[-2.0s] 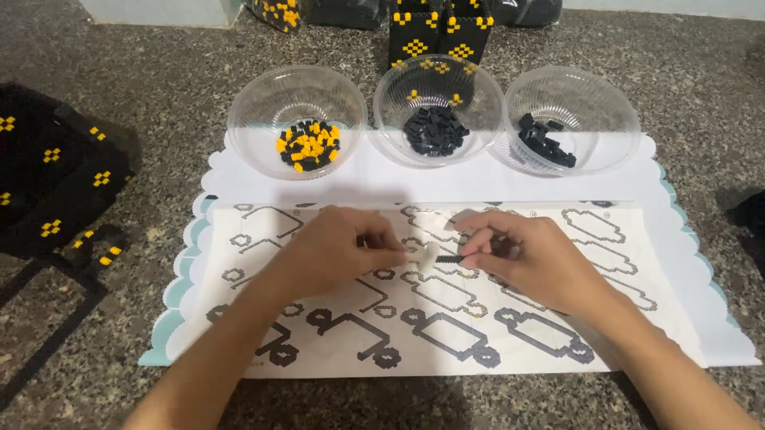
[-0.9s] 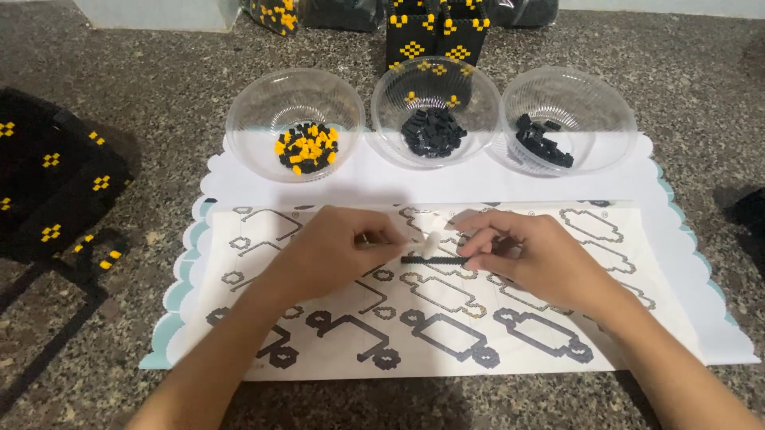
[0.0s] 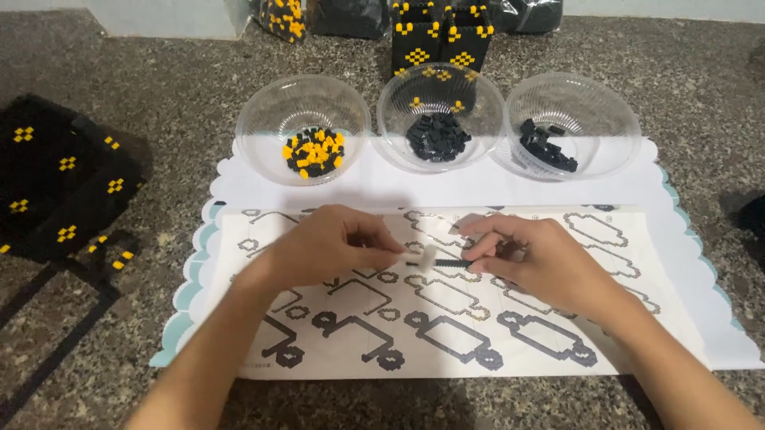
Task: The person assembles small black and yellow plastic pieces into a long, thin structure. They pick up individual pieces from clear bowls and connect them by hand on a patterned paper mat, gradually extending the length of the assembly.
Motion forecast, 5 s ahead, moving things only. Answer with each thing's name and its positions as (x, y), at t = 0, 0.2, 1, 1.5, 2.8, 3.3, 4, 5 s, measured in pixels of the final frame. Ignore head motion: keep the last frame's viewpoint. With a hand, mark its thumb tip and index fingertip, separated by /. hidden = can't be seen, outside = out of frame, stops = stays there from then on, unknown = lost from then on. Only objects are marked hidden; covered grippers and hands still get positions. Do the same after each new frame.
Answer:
long black brick strip: (440, 263) (440, 262) (439, 262) (464, 261) (443, 249) (446, 251) (446, 246) (446, 244)
small white plastic hammer: (410, 257) (410, 258) (411, 243) (385, 233) (335, 244) stops
left hand: (389, 256)/(397, 255) (392, 260)/(400, 258) (395, 249)/(402, 246) (368, 228)/(373, 220) (442, 250)/(444, 250) stops
right hand: (478, 271)/(458, 244) (479, 268)/(457, 241) (476, 271)/(457, 244) (491, 245)/(481, 202) (444, 309)/(472, 182) (443, 298)/(470, 182) stops

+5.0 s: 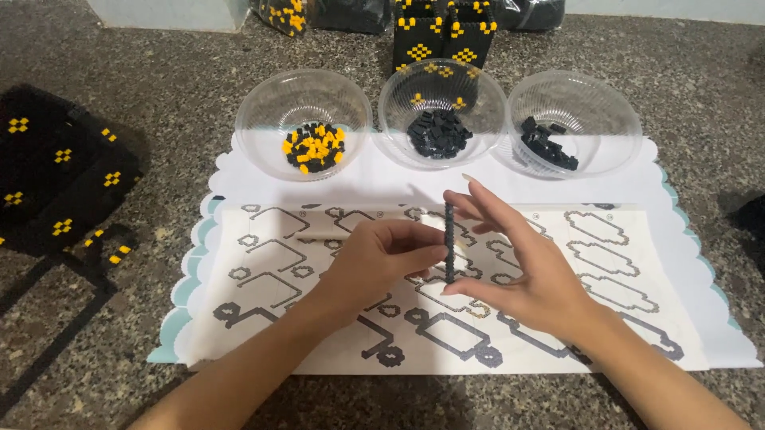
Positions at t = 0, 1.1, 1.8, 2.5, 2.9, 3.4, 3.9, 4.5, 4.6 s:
long black brick strip: (449, 241) (447, 240) (441, 241) (456, 216) (453, 210) (456, 213) (451, 242) (410, 211) (407, 208)
left hand: (444, 251)/(449, 247) (444, 255)/(444, 245) (423, 242)/(437, 233) (411, 220)/(417, 209) (407, 212)/(412, 202) (412, 220)/(416, 208) (438, 265)/(441, 247) (417, 228)/(413, 215) (409, 226)/(408, 211)
right hand: (447, 296)/(472, 182) (447, 296)/(472, 182) (464, 249)/(459, 224) (487, 222)/(487, 206) (500, 212)/(496, 205) (505, 209)/(502, 201) (488, 227)/(477, 224) (558, 137)/(561, 139) (551, 156)/(551, 144)

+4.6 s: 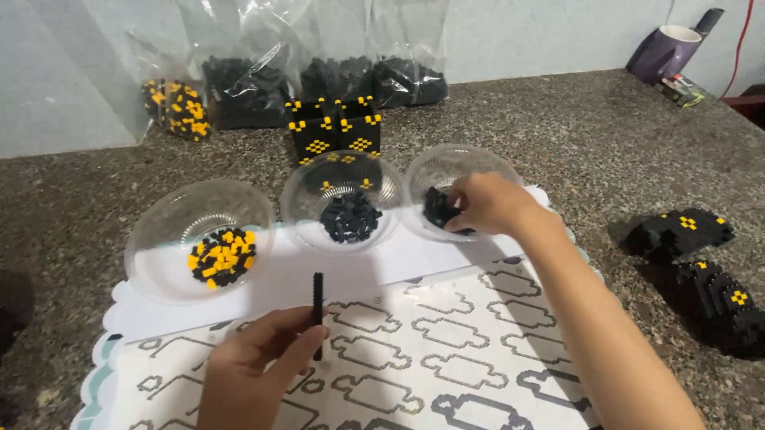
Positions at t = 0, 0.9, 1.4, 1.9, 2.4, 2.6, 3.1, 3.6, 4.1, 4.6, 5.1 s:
long black brick strip: (318, 315) (293, 306) (282, 306) (312, 325) (322, 330) stops
small black brick: hidden (436, 196) (359, 336) (349, 366) stops
left hand: (321, 336)/(320, 317) (294, 322)/(300, 305) (295, 324)/(297, 308) (323, 351)/(325, 329) (332, 358)/(331, 342) (332, 357)/(331, 341) (331, 358)/(330, 343) (330, 358)/(330, 341) (331, 357)/(331, 340) (340, 367)/(331, 341) (342, 368)/(331, 340)
right hand: (454, 227)/(453, 213) (448, 212)/(430, 201) (353, 362)/(352, 347) (342, 384)/(355, 389) (346, 380)/(354, 381) (346, 381)/(354, 383) (347, 380)/(355, 381) (347, 379)/(358, 381) (349, 383)/(354, 379) (341, 384)/(348, 385) (346, 383)/(352, 386)

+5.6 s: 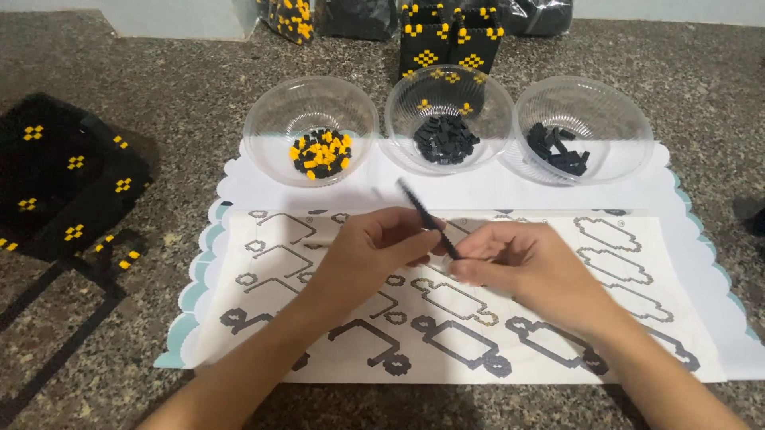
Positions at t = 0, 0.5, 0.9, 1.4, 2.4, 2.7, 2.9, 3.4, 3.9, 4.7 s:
long black brick strip: (430, 221) (452, 235) (444, 229) (443, 229) (474, 272) (474, 273) (474, 272) (472, 273) (470, 275) (466, 279)
small white plastic hammer: hidden hidden hidden (408, 214) (446, 269) (456, 260) (455, 265) (453, 259) (450, 256) (452, 271)
left hand: (435, 235)/(443, 228) (394, 255)/(402, 223) (401, 254)/(411, 226) (405, 219)/(418, 199) (439, 273)/(433, 270) (447, 272)/(445, 264) (447, 277)/(443, 267) (446, 272)/(440, 266) (443, 266)/(437, 266) (445, 275)/(428, 282)
right hand: (453, 270)/(453, 268) (469, 268)/(477, 259) (466, 274)/(463, 232) (452, 265)/(429, 234) (473, 281)/(446, 243) (471, 281)/(446, 246) (472, 279)/(447, 247) (468, 278)/(443, 247) (503, 274)/(480, 249) (490, 275)/(468, 253)

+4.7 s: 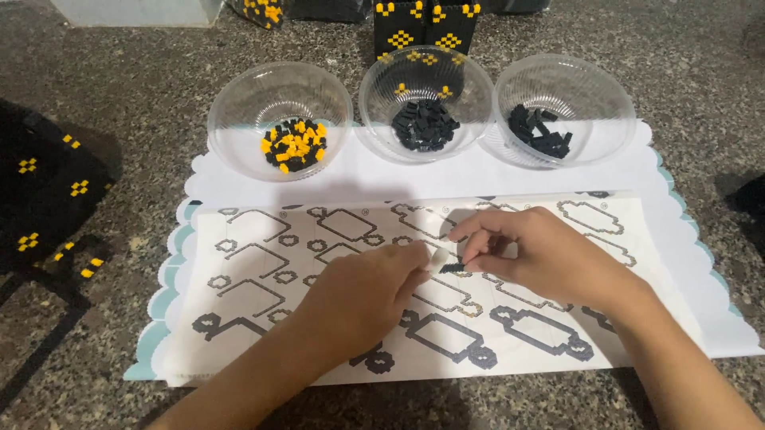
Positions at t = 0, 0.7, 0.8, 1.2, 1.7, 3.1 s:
long black brick strip: (448, 269) (452, 266) (454, 267) (457, 267) (457, 270) (471, 272)
small white plastic hammer: (433, 262) (436, 252) (432, 256) (453, 256) (447, 261) (464, 265)
left hand: (425, 267)/(409, 274) (429, 269)/(418, 262) (430, 266)/(421, 262) (440, 268)/(441, 255) (438, 275)/(441, 256) (449, 278)/(457, 261)
right hand: (472, 264)/(449, 242) (486, 265)/(460, 232) (488, 264)/(462, 233) (482, 264)/(457, 237) (493, 266)/(456, 225) (489, 270)/(458, 234)

